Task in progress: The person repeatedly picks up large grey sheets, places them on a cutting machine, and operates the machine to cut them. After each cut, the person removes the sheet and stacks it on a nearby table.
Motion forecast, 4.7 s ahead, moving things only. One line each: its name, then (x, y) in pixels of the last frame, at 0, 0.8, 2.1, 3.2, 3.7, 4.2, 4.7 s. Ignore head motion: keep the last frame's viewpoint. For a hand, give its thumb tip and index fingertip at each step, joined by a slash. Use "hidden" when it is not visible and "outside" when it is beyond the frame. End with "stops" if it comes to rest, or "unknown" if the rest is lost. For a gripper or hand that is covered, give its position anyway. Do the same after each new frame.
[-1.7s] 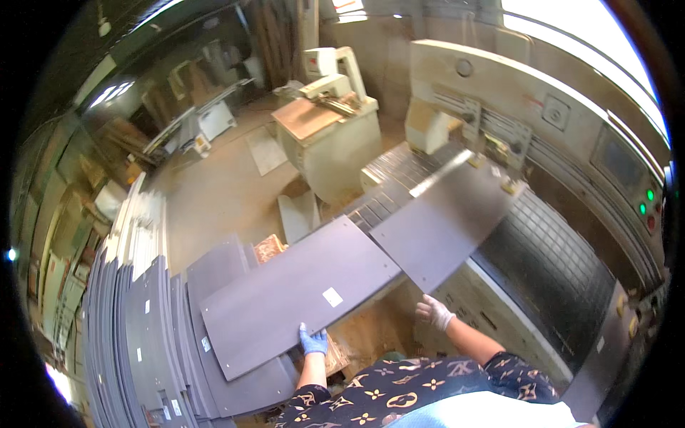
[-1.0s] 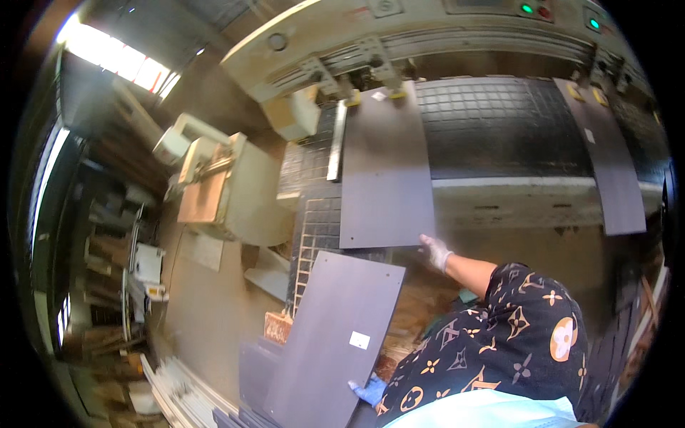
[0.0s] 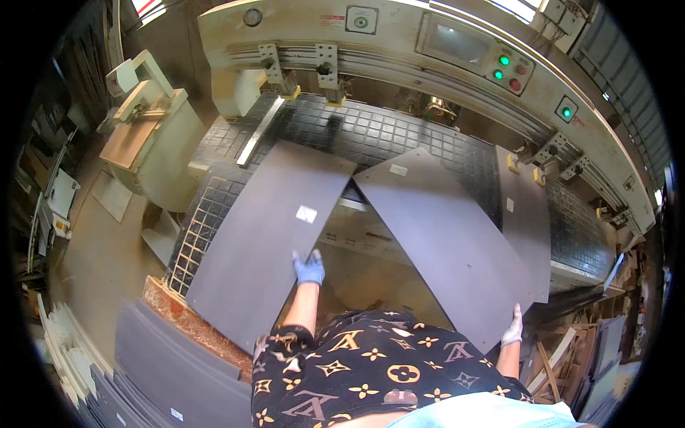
grey panel with white label: (449, 241) (457, 241) (473, 241) (510, 238) (523, 211) (520, 208) (521, 205)
grey panel with white label: (268, 235) (280, 184) (298, 136) stops
left hand: (294, 253)/(303, 248) (285, 235)/(295, 233) (366, 42)/(349, 29) (457, 238)/(449, 219) (475, 237)/(470, 232) (475, 240)/(469, 238) (478, 239)/(470, 240)
right hand: (518, 304)/(509, 302) (517, 325)/(505, 324) (497, 350)/(489, 351) (488, 339)/(483, 336) (506, 326)/(500, 318) (498, 329)/(491, 321) (493, 330)/(488, 328)

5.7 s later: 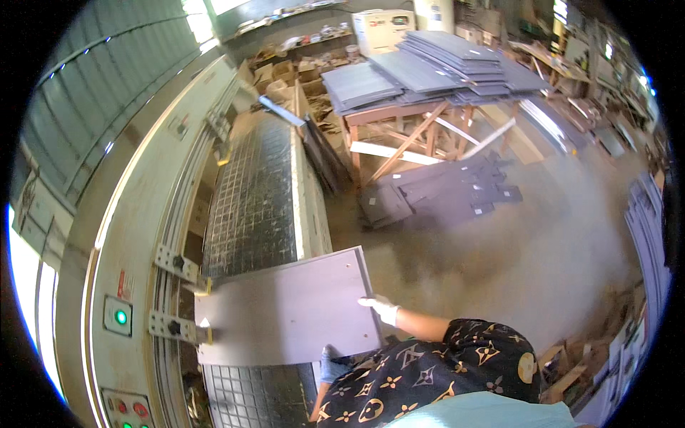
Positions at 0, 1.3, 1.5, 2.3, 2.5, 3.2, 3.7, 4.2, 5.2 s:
grey panel with white label: (284, 310) (432, 68) (419, 54) stops
grey panel with white label: (289, 306) (437, 49) (422, 38) hidden hidden hidden hidden hidden hidden
grey panel with white label: hidden hidden hidden hidden (623, 368) (623, 368) hidden (595, 388) (385, 339)
left hand: (321, 349)/(333, 344) (441, 125)/(441, 127) (422, 107)/(415, 107) (410, 203)/(403, 210) (465, 313)/(465, 318) (563, 362)/(557, 362) (557, 396)/(551, 395) (564, 351)/(562, 350) (420, 361)/(418, 358)
right hand: (359, 301)/(356, 300) (478, 124)/(478, 130) (448, 101)/(453, 116) (429, 147)/(425, 154) (442, 173)/(444, 175) (449, 287)/(446, 289) (420, 353)/(418, 351) (509, 395)/(501, 392) (396, 264)/(399, 262)

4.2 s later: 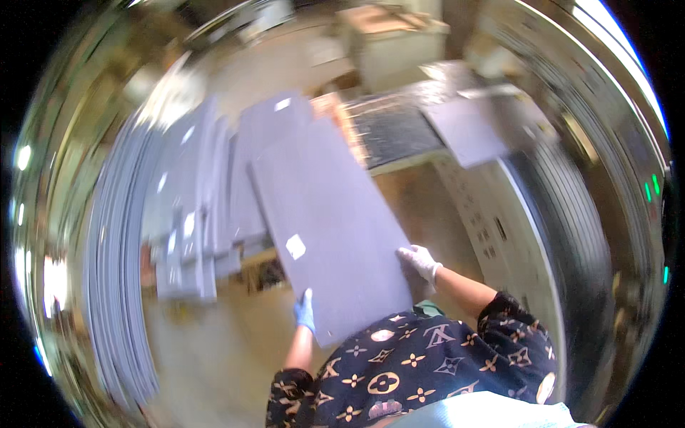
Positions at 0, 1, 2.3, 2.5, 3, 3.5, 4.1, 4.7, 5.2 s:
grey panel with white label: (487, 126) (487, 126) (487, 126) (487, 126) (381, 65) (319, 43) (301, 82) (306, 92) (384, 98)
grey panel with white label: (332, 230) (555, 291) (574, 308) stops
left hand: (309, 289)/(303, 289) (488, 278)/(483, 281) (355, 239)/(355, 245) (358, 204)/(354, 206) (358, 114)/(360, 120) (234, 103)/(238, 100) (283, 164)/(288, 174) (299, 187)/(304, 198) (309, 152)/(311, 162)
right hand: (402, 248)/(402, 251) (530, 357)/(517, 362) (628, 157)/(635, 150) (579, 185)/(584, 178) (476, 224)/(483, 218) (450, 138)/(457, 137) (407, 89)/(408, 92) (361, 116)/(377, 124) (391, 164)/(395, 175)

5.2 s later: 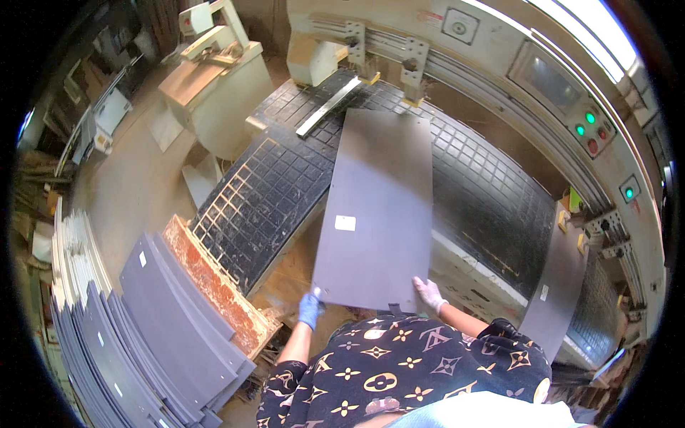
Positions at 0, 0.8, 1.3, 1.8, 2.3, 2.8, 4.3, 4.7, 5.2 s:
grey panel with white label: (377, 209) (347, 152) (359, 140) (385, 119) stops
grey panel with white label: (557, 289) (557, 289) (557, 289) (557, 289) (557, 289) (557, 289) (491, 235) (470, 232) (468, 208)
left hand: (317, 287)/(319, 292) (319, 242)/(320, 244) (315, 242)/(317, 246) (332, 311)/(333, 315) (350, 309)/(351, 313) (341, 295)/(342, 298) (423, 201)/(413, 197) (400, 261)/(396, 265) (406, 248)/(409, 251)
right hand: (415, 277)/(415, 279) (370, 170)/(387, 154) (394, 147)/(399, 137) (468, 32)/(468, 23) (430, 134)/(428, 136) (461, 143)/(465, 134) (516, 305)/(512, 305) (501, 264)/(498, 265) (486, 248)/(482, 256)

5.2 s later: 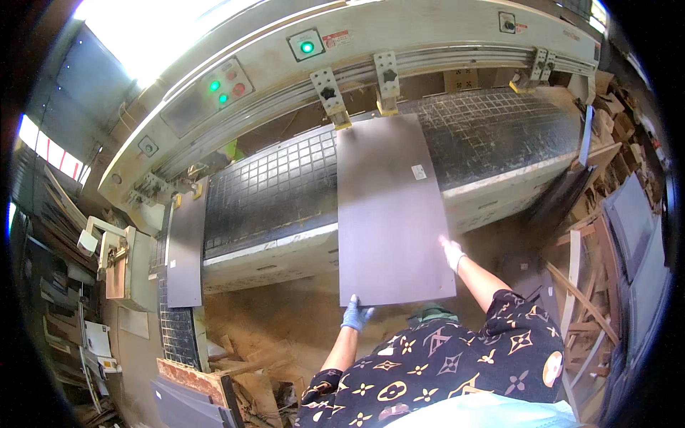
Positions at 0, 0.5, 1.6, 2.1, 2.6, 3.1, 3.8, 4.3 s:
grey panel with white label: (391, 209) (398, 188) (360, 197) stops
grey panel with white label: (187, 407) (187, 407) (187, 407) (187, 407) (187, 407) (187, 407) outside (184, 417)
left hand: (354, 295)/(361, 293) (374, 275)/(380, 277) (384, 368)/(389, 368) (342, 378)/(346, 376) (315, 399)/(319, 395) (243, 409)/(247, 411) outside (234, 382)/(236, 375)
right hand: (441, 236)/(442, 243) (447, 202)/(449, 212) (316, 92)/(310, 82) (324, 274)/(319, 270) (298, 332)/(296, 329) (262, 306)/(263, 304) (292, 326)/(293, 323) (282, 310)/(284, 308)

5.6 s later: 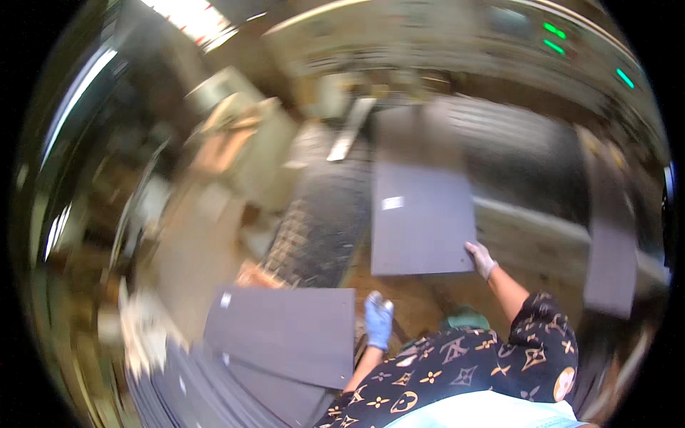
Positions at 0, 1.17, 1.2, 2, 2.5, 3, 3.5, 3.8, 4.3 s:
grey panel with white label: (421, 193) (597, 368) (596, 370) hidden hidden hidden hidden hidden hidden
grey panel with white label: (284, 332) (284, 332) (284, 332) (284, 332) (284, 332) (264, 186) (292, 149) (290, 95) (312, 96)
left hand: (390, 306)/(379, 298) (601, 313)/(599, 317) (601, 318)/(599, 322) (558, 329)/(563, 327) (340, 241)/(331, 248) (295, 215)/(300, 216) (301, 204)/(307, 197) (327, 166)/(331, 165) (323, 162)/(324, 169)
right hand: (465, 246)/(462, 246) (520, 411)/(520, 407) (523, 416)/(524, 412) (546, 389)/(548, 384) (474, 294)/(471, 296) (393, 191)/(395, 193) (349, 150)/(353, 151) (350, 99)/(353, 96) (344, 115)/(346, 106)

